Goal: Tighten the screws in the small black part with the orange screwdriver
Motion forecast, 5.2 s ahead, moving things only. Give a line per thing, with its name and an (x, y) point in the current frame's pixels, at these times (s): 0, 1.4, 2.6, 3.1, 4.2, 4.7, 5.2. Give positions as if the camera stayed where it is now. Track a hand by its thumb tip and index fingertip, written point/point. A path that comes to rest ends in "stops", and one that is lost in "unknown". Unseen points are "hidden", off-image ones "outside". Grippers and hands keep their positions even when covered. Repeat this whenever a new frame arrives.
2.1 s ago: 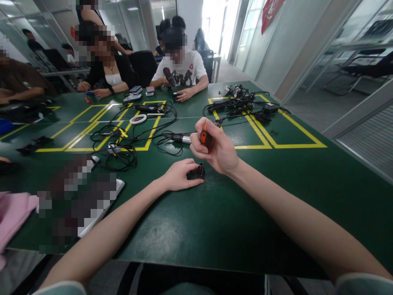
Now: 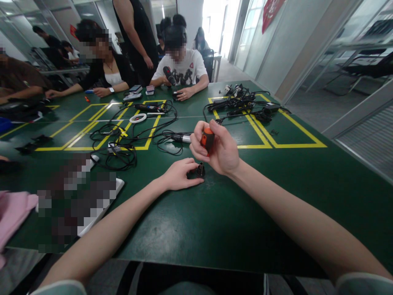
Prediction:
right hand: (208, 113)/(201, 140) (209, 107)/(202, 141) stops

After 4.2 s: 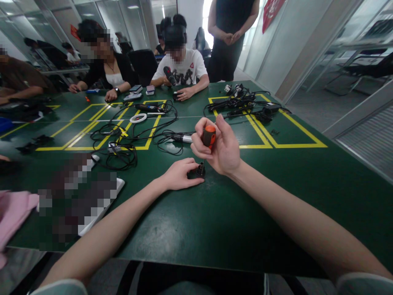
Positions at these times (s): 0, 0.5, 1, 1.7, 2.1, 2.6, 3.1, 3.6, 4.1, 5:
right hand: (212, 107)/(202, 138) (212, 107)/(206, 142) (211, 105)/(206, 143) (209, 113)/(204, 134) (209, 104)/(205, 144) (207, 115)/(204, 136) (207, 114)/(203, 136) (211, 104)/(207, 142) (209, 107)/(206, 141) (210, 108)/(204, 138)

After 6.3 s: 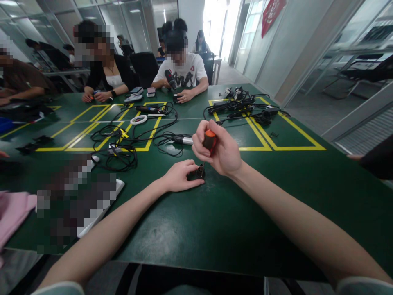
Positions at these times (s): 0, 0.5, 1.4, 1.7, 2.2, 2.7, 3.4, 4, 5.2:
left hand: (204, 182)/(196, 178) (204, 182)/(194, 179) (204, 182)/(195, 179) (204, 182)/(195, 179) (204, 182)/(195, 179) (204, 182)/(202, 172) (204, 182)/(200, 176) stops

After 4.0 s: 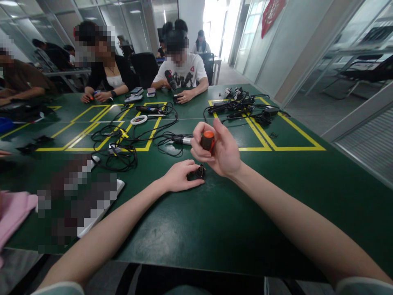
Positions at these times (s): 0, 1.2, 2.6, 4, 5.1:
right hand: (210, 111)/(202, 143) (203, 118)/(200, 142) (210, 115)/(201, 139) (208, 109)/(203, 145) (207, 113)/(204, 143)

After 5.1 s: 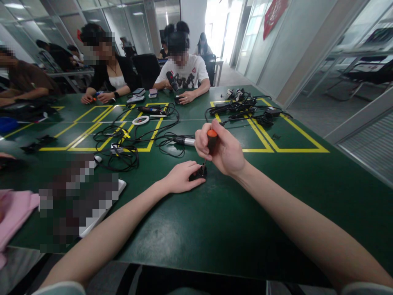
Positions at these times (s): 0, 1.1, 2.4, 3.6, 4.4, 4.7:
right hand: (210, 114)/(206, 144) (213, 115)/(209, 142) (209, 115)/(207, 147) (211, 121)/(208, 138) (213, 111)/(212, 146) (204, 131)/(208, 140)

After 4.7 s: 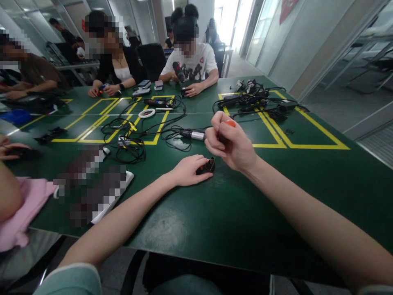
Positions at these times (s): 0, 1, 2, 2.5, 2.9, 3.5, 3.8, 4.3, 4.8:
orange and black screwdriver: (225, 136) (217, 141) (228, 140) (227, 139) (223, 140) (216, 139) (218, 140) (216, 139) (226, 139)
right hand: (215, 121)/(218, 133) (210, 157)/(212, 153) (207, 154)/(214, 156) (203, 153)/(213, 154) (210, 157)/(212, 151) (206, 160)/(211, 157) (210, 160)/(207, 152) (208, 157)/(204, 149) (215, 159)/(206, 150)

